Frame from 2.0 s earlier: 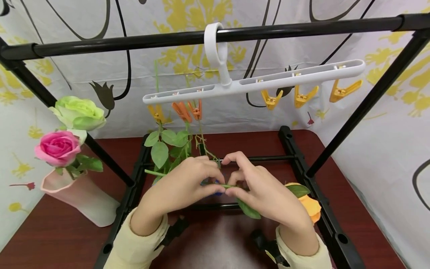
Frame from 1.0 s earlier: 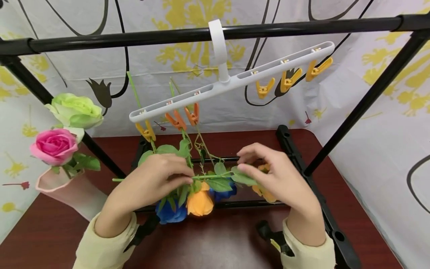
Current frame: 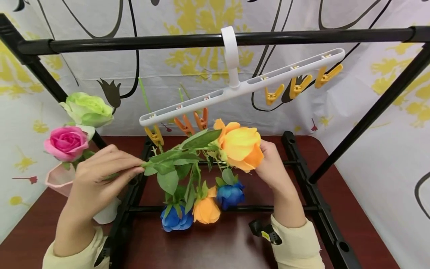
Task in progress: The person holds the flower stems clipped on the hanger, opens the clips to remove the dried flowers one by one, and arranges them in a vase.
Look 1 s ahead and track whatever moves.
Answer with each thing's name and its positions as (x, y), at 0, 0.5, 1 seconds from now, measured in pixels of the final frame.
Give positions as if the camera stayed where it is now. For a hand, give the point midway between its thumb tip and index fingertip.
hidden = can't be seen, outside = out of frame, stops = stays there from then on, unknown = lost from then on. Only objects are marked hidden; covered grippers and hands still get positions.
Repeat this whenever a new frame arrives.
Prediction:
large orange rose: (218, 143) (200, 130) (167, 112)
left hand: (146, 170) (117, 161) (94, 146)
right hand: (242, 148) (222, 143) (214, 154)

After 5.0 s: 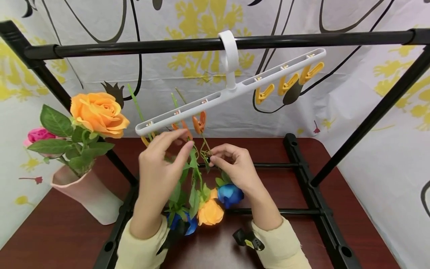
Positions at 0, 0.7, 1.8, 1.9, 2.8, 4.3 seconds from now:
dark blue rose: (227, 186) (222, 184) (251, 178) (260, 181) (280, 204) (256, 219)
white clip hanger: (231, 93) (242, 92) (243, 97) (243, 98) (237, 94) (237, 94)
left hand: (194, 139) (213, 119) (211, 120) (209, 119) (205, 148) (224, 192)
right hand: (214, 157) (215, 152) (242, 153) (248, 155) (253, 180) (224, 196)

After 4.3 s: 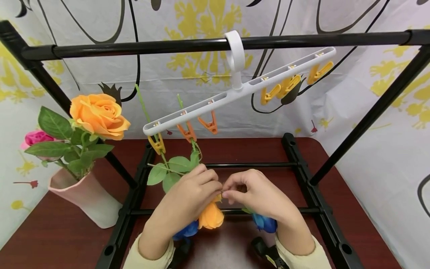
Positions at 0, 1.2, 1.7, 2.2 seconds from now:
dark blue rose: (259, 218) (210, 182) (183, 164) (137, 143)
smaller orange rose: (210, 211) (190, 199) (175, 201) (197, 204)
left hand: (225, 192) (174, 180) (142, 165) (97, 154)
right hand: (226, 196) (205, 137) (191, 140) (190, 150)

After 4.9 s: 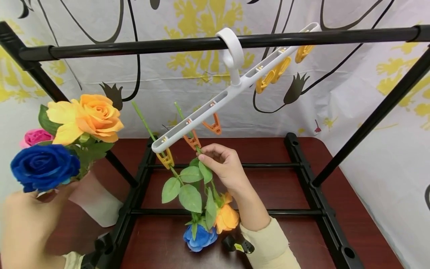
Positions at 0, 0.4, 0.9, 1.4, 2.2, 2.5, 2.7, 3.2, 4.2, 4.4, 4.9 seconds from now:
smaller orange rose: (220, 205) (219, 207) (218, 209) (215, 210) (213, 204) (215, 203) (216, 197) (240, 187) (255, 191) (249, 195) (251, 198)
white clip hanger: (236, 88) (236, 88) (236, 88) (236, 88) (243, 90) (244, 91) (244, 90) (247, 93) (236, 95) stops
left hand: (72, 182) (59, 192) (145, 181) (188, 157) (206, 135) (203, 136) (202, 138) (197, 134) (206, 161) (211, 170) (218, 178)
right hand: (203, 156) (201, 157) (200, 158) (199, 159) (203, 153) (204, 153) (206, 153) (220, 151) (225, 170) (219, 172) (223, 170)

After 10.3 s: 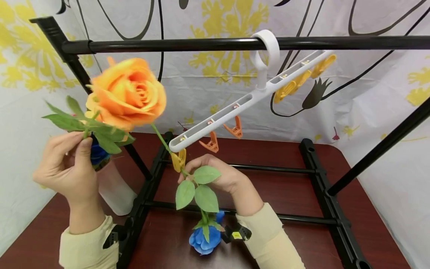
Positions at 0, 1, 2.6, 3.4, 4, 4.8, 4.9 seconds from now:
smaller orange rose: (118, 106) (48, 105) (42, 164) (85, 143) (105, 143) (93, 149) (93, 149)
lighter blue rose: (203, 212) (211, 202) stops
left hand: (91, 134) (83, 145) (68, 165) (94, 162) (104, 166) (148, 173) (166, 165)
right hand: (186, 181) (194, 170) (200, 164) (201, 163) (199, 164) stops

